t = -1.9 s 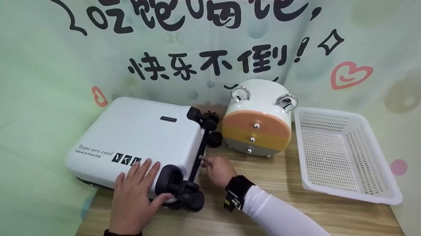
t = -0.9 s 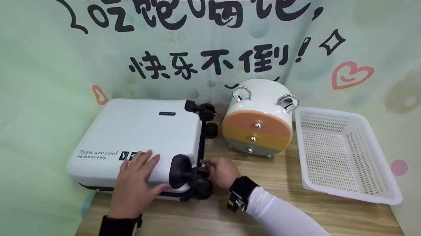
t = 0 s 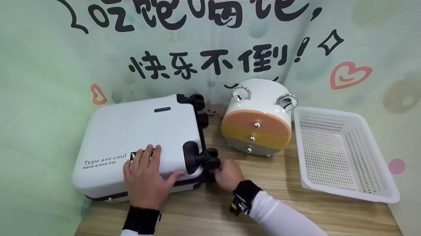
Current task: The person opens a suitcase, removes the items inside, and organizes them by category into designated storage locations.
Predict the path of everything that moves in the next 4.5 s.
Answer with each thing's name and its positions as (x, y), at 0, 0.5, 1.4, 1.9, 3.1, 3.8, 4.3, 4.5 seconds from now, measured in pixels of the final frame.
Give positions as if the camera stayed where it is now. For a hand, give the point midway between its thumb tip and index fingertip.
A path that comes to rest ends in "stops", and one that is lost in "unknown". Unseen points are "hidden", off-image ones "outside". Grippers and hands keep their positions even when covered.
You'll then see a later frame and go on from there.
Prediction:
white hard-shell suitcase: (139, 146) (139, 145) (141, 149) (141, 149) (141, 154) stops
left hand: (170, 155) (158, 156) (160, 156) (146, 161) (154, 162) (141, 174) (146, 171) (148, 172)
right hand: (215, 166) (217, 167) (214, 165) (212, 163) (208, 163) (210, 156) (208, 158) (207, 161)

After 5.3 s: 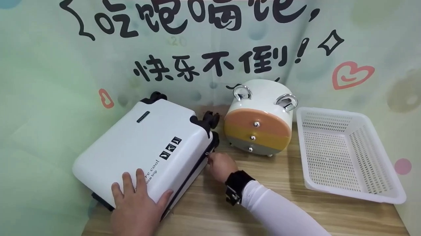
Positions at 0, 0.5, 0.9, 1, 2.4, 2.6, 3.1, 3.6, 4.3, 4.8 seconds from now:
white hard-shell suitcase: (143, 156) (143, 154) (143, 153) (144, 153) (142, 152) (141, 152) (140, 153) (140, 157) (141, 151) (143, 147)
right hand: (208, 159) (209, 151) (231, 146) (233, 146) (274, 140) (281, 140) (296, 140) unknown

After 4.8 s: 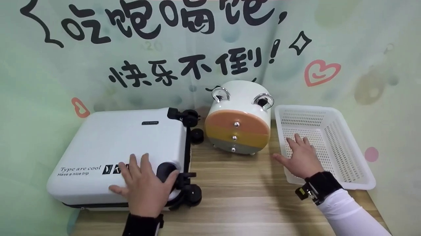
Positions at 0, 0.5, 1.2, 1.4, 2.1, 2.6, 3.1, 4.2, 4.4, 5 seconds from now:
white hard-shell suitcase: (121, 156) (122, 155) (125, 152) (128, 151) (135, 145) (134, 145) (134, 145) (145, 145) stops
left hand: (163, 159) (160, 159) (133, 169) (130, 170) (162, 163) (190, 134) (194, 137) (187, 171) (187, 172) (189, 169)

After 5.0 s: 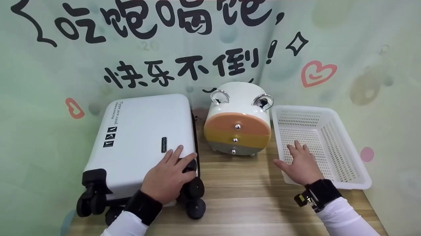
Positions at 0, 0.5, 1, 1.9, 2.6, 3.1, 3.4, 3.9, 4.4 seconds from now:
white hard-shell suitcase: (143, 146) (147, 145) (147, 144) (148, 144) (149, 144) (144, 142) (138, 139) (130, 138) (126, 138)
left hand: (186, 171) (185, 172) (184, 173) (179, 166) (179, 170) (175, 168) (166, 160) (134, 152) (90, 148)

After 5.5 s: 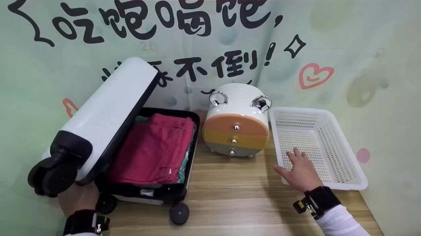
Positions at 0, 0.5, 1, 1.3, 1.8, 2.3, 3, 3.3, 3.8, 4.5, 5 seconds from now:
white hard-shell suitcase: (120, 139) (118, 137) (115, 136) (115, 136) (108, 137) (106, 136) stops

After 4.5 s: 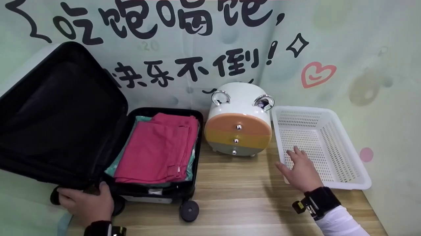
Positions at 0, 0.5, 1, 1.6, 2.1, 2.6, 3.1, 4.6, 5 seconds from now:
orange organizer drawer: (238, 125) (238, 125) (238, 125) (238, 125) (238, 124) (238, 128) (239, 132) stops
left hand: (79, 180) (113, 162) (129, 163) (139, 163) (143, 164) (144, 165) (147, 167) (167, 186) (168, 186)
right hand: (280, 152) (272, 145) (258, 144) (236, 125) (235, 121) (234, 127) (235, 134) (231, 144) (231, 147)

